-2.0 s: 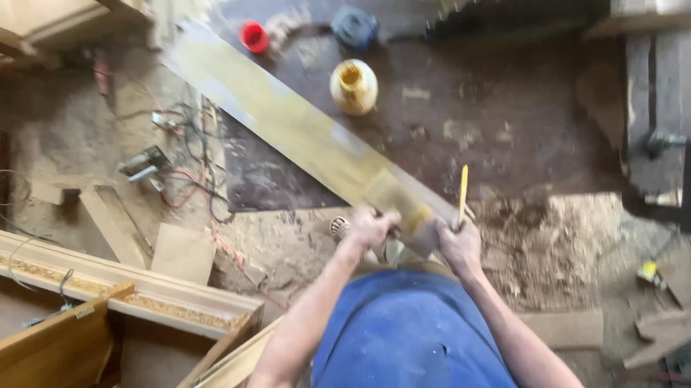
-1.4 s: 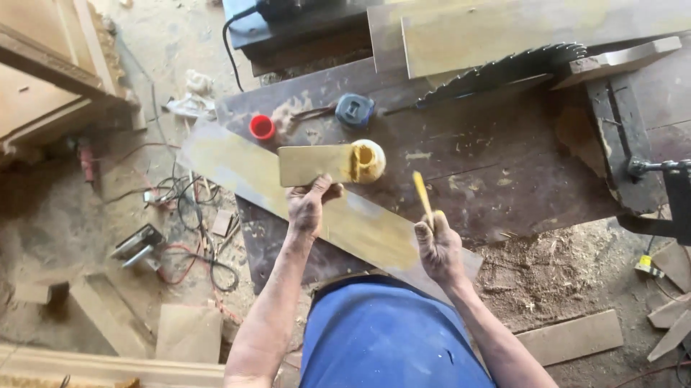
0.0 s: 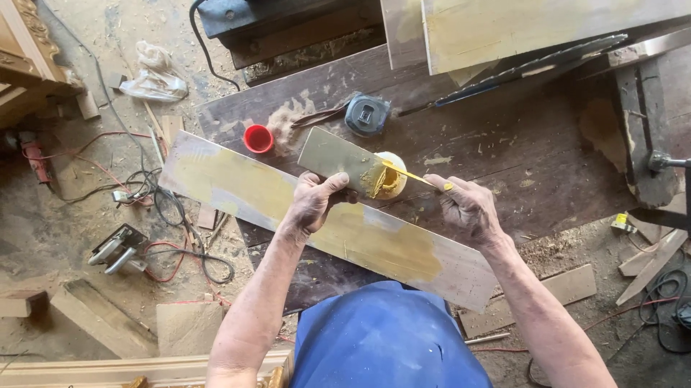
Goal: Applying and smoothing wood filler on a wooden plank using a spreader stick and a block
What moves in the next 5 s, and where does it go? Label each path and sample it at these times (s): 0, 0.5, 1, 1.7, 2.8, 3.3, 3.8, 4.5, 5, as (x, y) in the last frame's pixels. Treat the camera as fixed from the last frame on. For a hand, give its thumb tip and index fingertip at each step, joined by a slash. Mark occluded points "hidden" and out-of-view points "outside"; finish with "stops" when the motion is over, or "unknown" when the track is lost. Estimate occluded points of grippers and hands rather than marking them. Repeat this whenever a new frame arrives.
long wooden plank with yellow filler: (329, 220) (329, 220) (329, 220) (329, 220) (329, 220) (329, 220) (329, 220) (460, 296) (672, 296)
flat rectangular filler scraper: (341, 163) (351, 150) (346, 137) (347, 153) (392, 242) (358, 257) (113, 172) (218, 238) (244, 241)
thin spreader stick: (417, 179) (418, 179) (413, 183) (417, 193) (463, 277) (497, 266) (537, 325) hidden hidden
left hand: (348, 177)/(349, 178) (354, 167)/(354, 168) (351, 152)/(350, 155) (354, 168)/(356, 172) (395, 254)/(395, 253) (364, 270)/(363, 270) (127, 181)/(121, 182) (219, 250)/(212, 251) (247, 254)/(243, 256)
right hand: (440, 187)/(429, 180) (439, 184)/(427, 178) (437, 188)/(424, 185) (447, 207)/(431, 190) (472, 297)/(474, 284) (499, 288)/(502, 282) (492, 313)/(498, 329) (574, 307)/(578, 279) (389, 202)/(385, 203)

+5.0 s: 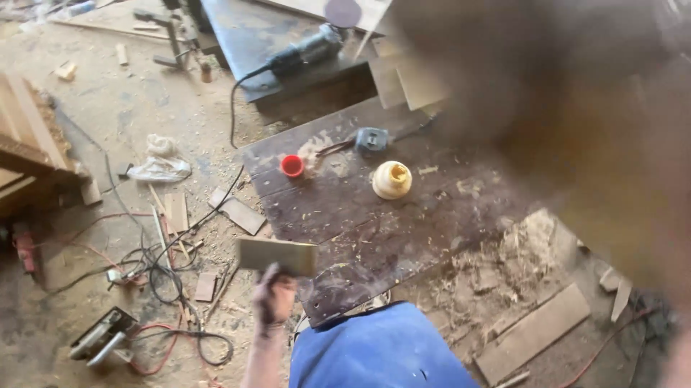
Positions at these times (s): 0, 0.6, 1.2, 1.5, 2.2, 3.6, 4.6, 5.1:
long wooden plank with yellow filler: (594, 162) (420, 224) stops
flat rectangular filler scraper: (278, 258) (170, 362) (263, 290) (263, 304) (272, 305) (274, 296) (272, 297) (275, 287)
thin spreader stick: hidden (293, 226) (426, 167) (417, 166) hidden hidden hidden (424, 165)
left hand: (281, 270)/(277, 273) (186, 369)/(180, 362) (271, 298)/(261, 294) (273, 311)/(254, 303) (282, 313)/(281, 320) (280, 306)/(276, 302) (277, 307)/(277, 301) (277, 315)/(281, 295)
right hand: (415, 157)/(413, 156) (314, 229)/(324, 225) (447, 169)/(446, 162) (438, 160)/(437, 157) (422, 162)/(424, 162) (403, 176)/(410, 175) (402, 173)/(403, 172) (437, 158)/(432, 160)

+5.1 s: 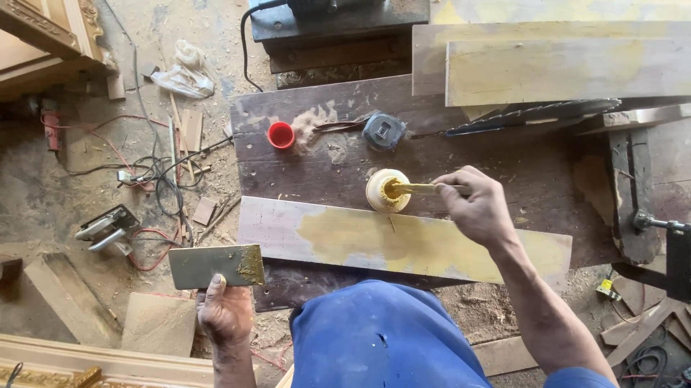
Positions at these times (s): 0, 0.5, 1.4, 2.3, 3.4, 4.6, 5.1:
flat rectangular filler scraper: (217, 266) (216, 263) (204, 292) (212, 273) (213, 274) (215, 266) (219, 271)
thin spreader stick: (421, 189) (426, 191) (321, 223) (428, 185) hidden (423, 183) (300, 227)
left hand: (207, 298)/(222, 276) (219, 278)/(222, 272) (201, 296)/(192, 286) (222, 278)/(214, 273) (221, 283)/(213, 281) (222, 277)/(209, 266) (229, 273)/(232, 278)
right hand: (440, 185)/(434, 186) (459, 194)/(455, 193) (351, 218)/(346, 214) (454, 198)/(445, 198) (394, 194)/(399, 189) (456, 176)/(452, 174) (328, 222)/(328, 221)

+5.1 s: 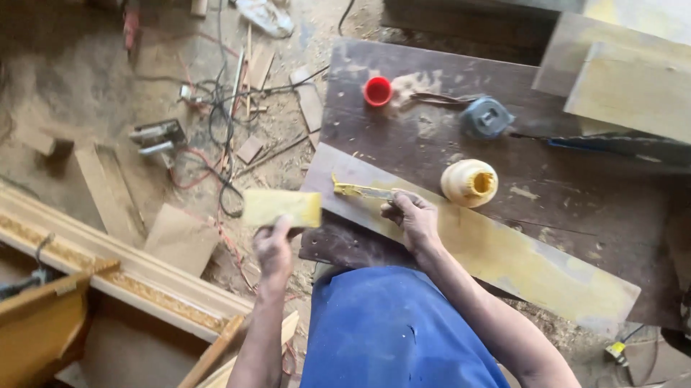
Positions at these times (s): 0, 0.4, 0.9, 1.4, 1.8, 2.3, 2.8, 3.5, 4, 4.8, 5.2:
flat rectangular filler scraper: (282, 208) (308, 187) (310, 191) (314, 179) (293, 173) (334, 197) (287, 187) (288, 180) (292, 157) (288, 144) (269, 171)
thin spreader stick: (365, 192) (373, 200) (378, 211) (389, 222) (409, 232) stops
left hand: (291, 213)/(291, 219) (313, 195)/(319, 204) (316, 200)/(319, 207) (319, 188)/(323, 197) (303, 183)/(306, 194) (336, 208)/(329, 221) (297, 199)/(297, 219) (293, 187)/(289, 205) (312, 170)/(307, 177) (302, 161)/(300, 178) (270, 180)/(259, 186)
right hand: (395, 196)/(394, 195) (404, 207)/(402, 207) (401, 239)/(393, 233) (414, 242)/(406, 241) (438, 254)/(435, 248) (436, 253)/(434, 247) (439, 253)/(436, 246) stops

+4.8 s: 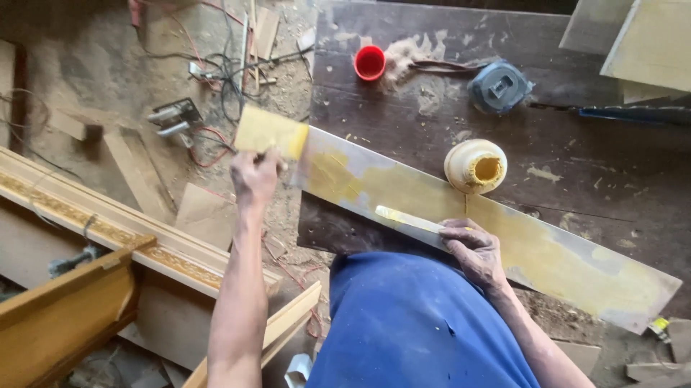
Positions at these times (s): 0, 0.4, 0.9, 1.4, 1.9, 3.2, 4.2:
flat rectangular filler scraper: (271, 133) (263, 157) (327, 195) (325, 199) (343, 191) (360, 191) (326, 179)
thin spreader stick: (412, 221) (412, 218) (413, 215) (416, 212) (416, 211) (428, 207) (428, 209)
left hand: (288, 150)/(287, 169) (265, 167)/(254, 174) (328, 213)/(317, 196) (315, 220)/(317, 198) (333, 211)/(331, 190) (346, 199)/(353, 183) (316, 184)/(317, 166)

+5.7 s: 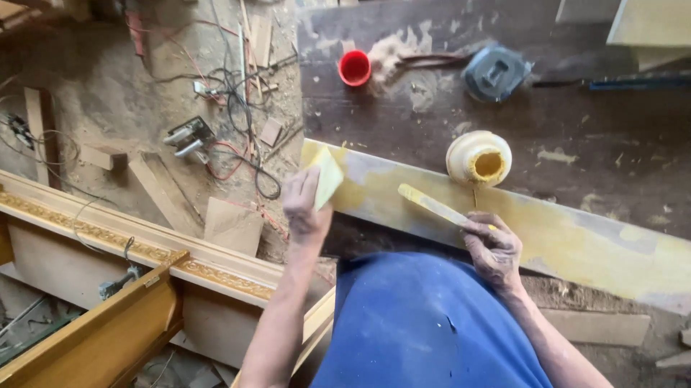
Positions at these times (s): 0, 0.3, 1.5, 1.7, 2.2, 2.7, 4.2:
flat rectangular filler scraper: (325, 178) (362, 205) (341, 188) (383, 199) (353, 180) (355, 179) (330, 172)
thin spreader stick: (435, 207) (438, 208) (439, 203) (441, 205) (550, 189) (512, 162) (406, 178)
left hand: (325, 194)/(323, 174) (351, 215)/(359, 197) (338, 200)/(343, 186) (364, 206)/(370, 191) (341, 193)/(344, 174) (339, 192)/(343, 172) (337, 181)/(345, 192)
right hand: (464, 232)/(462, 228) (464, 231)/(462, 227) (465, 229)/(463, 226) (464, 230)/(463, 226) (585, 216)/(574, 205) (515, 171)/(511, 176) (437, 181)/(438, 182)

